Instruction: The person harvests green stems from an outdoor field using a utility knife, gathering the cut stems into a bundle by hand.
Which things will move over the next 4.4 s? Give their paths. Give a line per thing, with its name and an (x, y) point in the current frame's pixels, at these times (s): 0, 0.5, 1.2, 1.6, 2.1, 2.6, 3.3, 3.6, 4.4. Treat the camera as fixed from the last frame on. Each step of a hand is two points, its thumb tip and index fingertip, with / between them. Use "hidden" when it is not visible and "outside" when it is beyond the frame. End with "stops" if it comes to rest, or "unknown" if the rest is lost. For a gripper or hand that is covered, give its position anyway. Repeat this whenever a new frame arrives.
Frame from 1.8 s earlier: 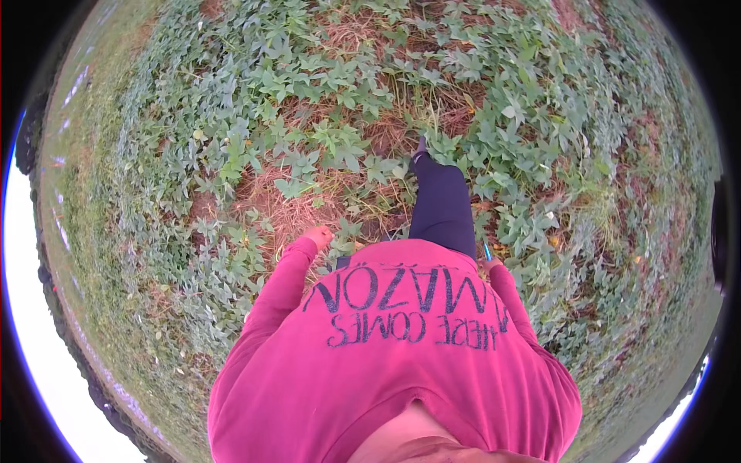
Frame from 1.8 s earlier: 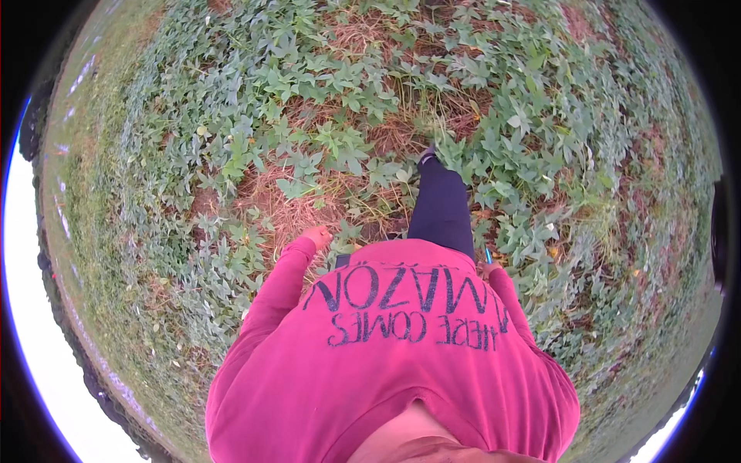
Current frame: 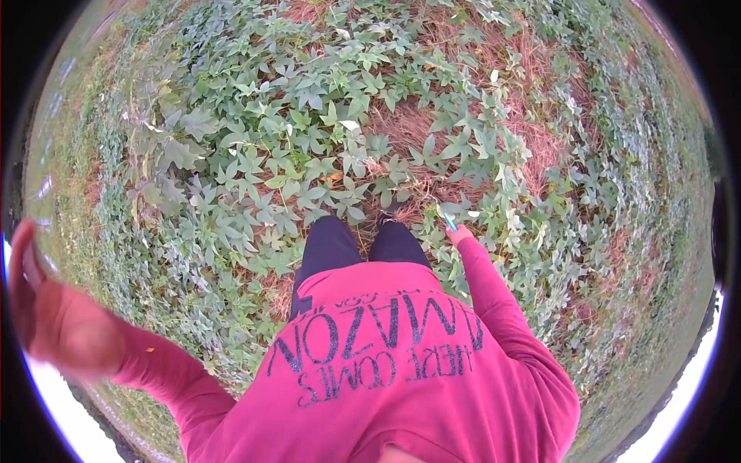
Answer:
blue utility knife: (448, 221) (448, 156) (414, 112) (409, 107) (440, 99) (427, 91) (410, 76) (418, 76) (444, 75)
bundle of green leafy stems: hidden hidden hidden (416, 99) (393, 105) (399, 111) (385, 76) (398, 70) (429, 69)
right hand: (454, 228)/(463, 229) (437, 165)/(442, 168) (420, 117)/(423, 117) (404, 109)/(404, 109) (437, 97)/(444, 106) (429, 94)/(434, 95) (414, 77)/(417, 82) (436, 107)/(438, 109) (445, 77)/(445, 83)

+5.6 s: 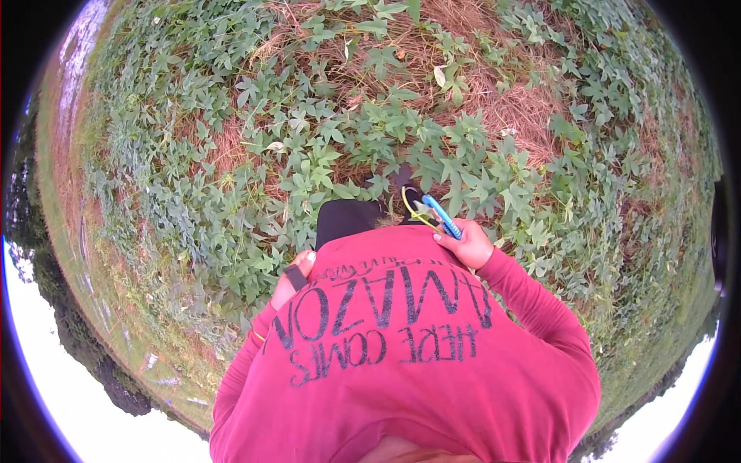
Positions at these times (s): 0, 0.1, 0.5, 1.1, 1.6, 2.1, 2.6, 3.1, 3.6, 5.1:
blue utility knife: (440, 215) (456, 211) (468, 250) (442, 197) (418, 182) (393, 168) (357, 185) (325, 202) (385, 204) (364, 138)
bundle of green leafy stems: (417, 212) (428, 213) (437, 246) hidden hidden hidden hidden (326, 214) hidden hidden
left hand: (313, 254)/(321, 260) (299, 255)/(309, 262) (297, 329)/(300, 312) (336, 338)/(337, 326) (372, 357)/(369, 346) (360, 365)/(359, 359) (326, 308)/(329, 291) (300, 301)/(310, 292) (350, 297)/(358, 298) (246, 385)/(248, 379)
right hand: (437, 241)/(437, 235) (449, 239)/(450, 236) (474, 271)/(469, 259) (460, 225)/(460, 222) (455, 206)/(453, 199) (414, 196)/(414, 191) (376, 198)/(376, 194) (350, 221)/(357, 218) (400, 218)/(409, 208) (381, 146)/(384, 143)

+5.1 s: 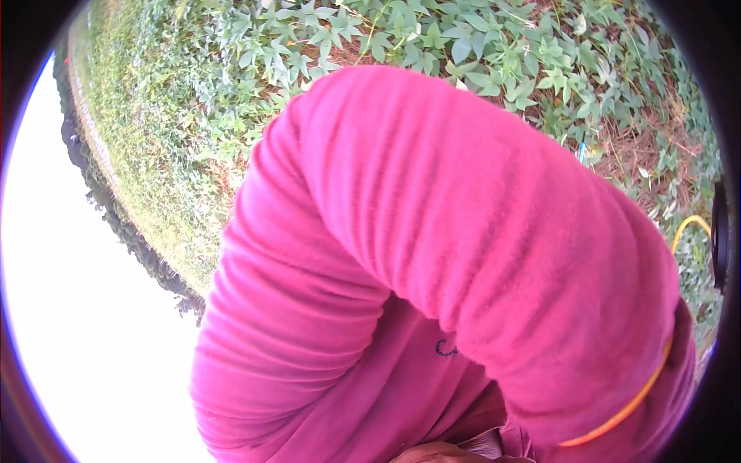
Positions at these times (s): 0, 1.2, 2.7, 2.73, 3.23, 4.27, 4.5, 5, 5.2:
blue utility knife: (582, 153) (478, 67) (522, 106) (536, 106) (530, 101) (545, 157) (558, 180) (555, 185) (557, 157)
bundle of green leafy stems: hidden (449, 85) hidden hidden (472, 117) (472, 146) (511, 129) (516, 133) (522, 135)
left hand: (604, 447)/(607, 442) (461, 69)/(465, 72) (479, 37)/(481, 39) (480, 38)/(481, 40) (475, 111)/(475, 114) (477, 146)/(474, 152) (517, 136)/(515, 136) (534, 134)/(530, 138) (536, 139)/(531, 143)
right hand: (571, 168)/(571, 169) (478, 75)/(479, 70) (513, 107)/(514, 100) (524, 104)/(525, 99) (521, 94)/(525, 94) (533, 155)/(531, 154) (546, 176)/(545, 173) (553, 185)/(551, 192) (555, 165)/(553, 171)

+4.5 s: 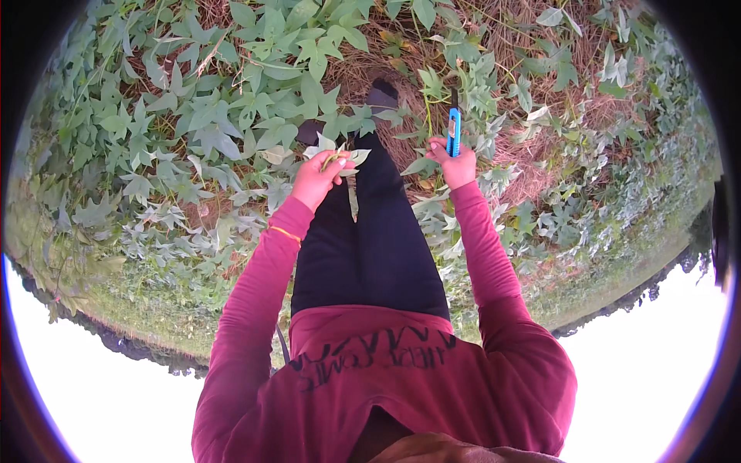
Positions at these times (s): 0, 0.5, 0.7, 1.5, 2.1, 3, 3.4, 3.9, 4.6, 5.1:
blue utility knife: (454, 131) (459, 133) (436, 94) (466, 157) (318, 214) (307, 115) (187, 197) (185, 239) (159, 126) (217, 270)
bundle of green leafy stems: (333, 159) (350, 144) (355, 143) (349, 188) (326, 193) (290, 261) (328, 256) (212, 256) (199, 247) (202, 272)
left hand: (345, 159)/(349, 155) (373, 118)/(376, 124) (375, 126)/(378, 132) (353, 176)/(359, 173) (303, 167)/(316, 152) (300, 251)/(307, 253) (335, 250)/(340, 249) (201, 248)/(205, 238) (188, 242)/(191, 231) (193, 275)/(191, 264)
right hand: (434, 143)/(431, 139) (456, 140)/(462, 144) (442, 108)/(448, 113) (442, 162)/(438, 154) (326, 218)/(334, 208) (303, 131)/(308, 120) (199, 209)/(196, 201) (191, 246)/(187, 243) (168, 141)/(182, 131) (214, 259)/(204, 262)

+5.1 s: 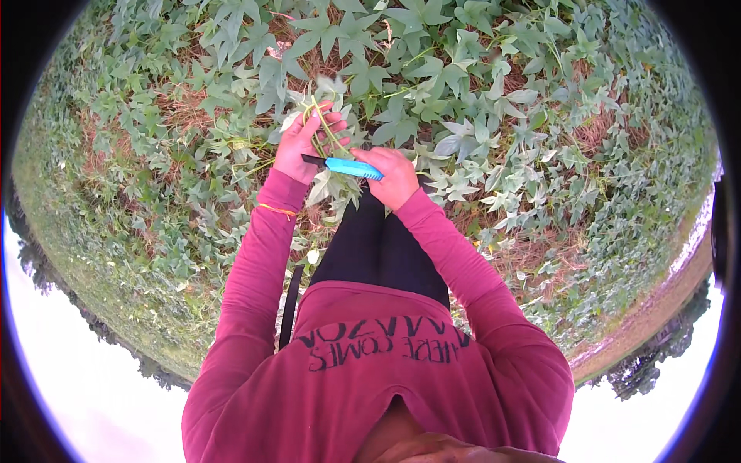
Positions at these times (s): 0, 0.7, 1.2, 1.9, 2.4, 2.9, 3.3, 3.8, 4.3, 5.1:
blue utility knife: (351, 168) (361, 130) (331, 139) (276, 176) (293, 120) (322, 233) (461, 194) (413, 220) (465, 173) (425, 118)
bundle of green leafy stems: (323, 133) (308, 191) (261, 209) (260, 210) (325, 244) (338, 197) (343, 194) (330, 206) (355, 195) (301, 169)
left hand: (311, 114)/(325, 108) (299, 163)/(309, 162) (254, 197)/(262, 192) (265, 206)/(266, 197) (331, 240)/(338, 238) (347, 182)/(357, 183) (361, 187)/(370, 193) (358, 194)/(363, 201) (379, 185)/(382, 183) (307, 173)/(313, 166)
right hand: (373, 166)/(361, 148) (354, 145)/(355, 134) (332, 152)/(326, 142) (276, 186)/(271, 182) (307, 113)/(302, 110) (338, 234)/(326, 226) (452, 194)/(457, 208) (409, 219)/(413, 229) (445, 171)/(441, 166) (393, 120)/(394, 112)

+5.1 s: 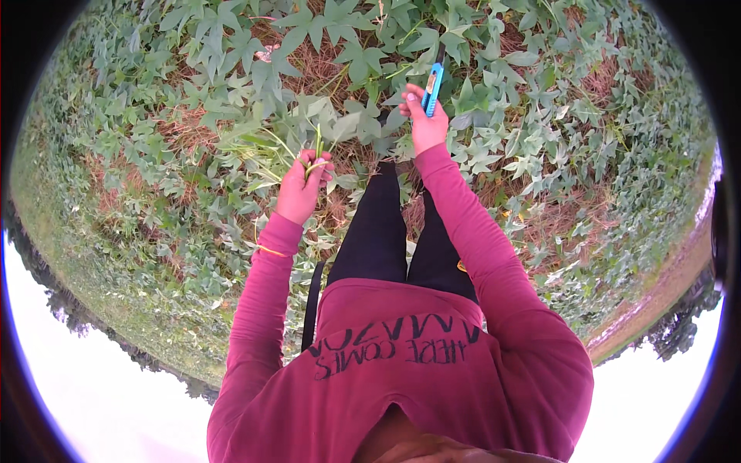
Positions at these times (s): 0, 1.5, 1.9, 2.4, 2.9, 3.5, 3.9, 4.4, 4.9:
blue utility knife: (433, 88) (538, 70) (563, 75) outside (576, 105) (560, 112) (573, 96) (521, 39) (571, 88)
bundle of green leafy stems: (315, 160) (509, 120) (494, 85) (512, 113) (527, 98) (523, 105) (549, 48) (521, 115) (554, 80)
left hand: (322, 162)/(327, 155) (523, 105)/(519, 109) (501, 55)/(496, 53) (522, 98)/(519, 105) (544, 94)/(535, 95) (536, 104)/(525, 101) (562, 69)/(552, 63) (532, 123)/(525, 129) (562, 95)/(555, 96)
right hand: (401, 96)/(400, 88) (534, 68)/(522, 71) (563, 82)/(565, 69) outside (574, 117)/(574, 114) (550, 111)/(549, 105) (574, 97)/(584, 79) (532, 57)/(532, 48) (566, 85)/(559, 85)

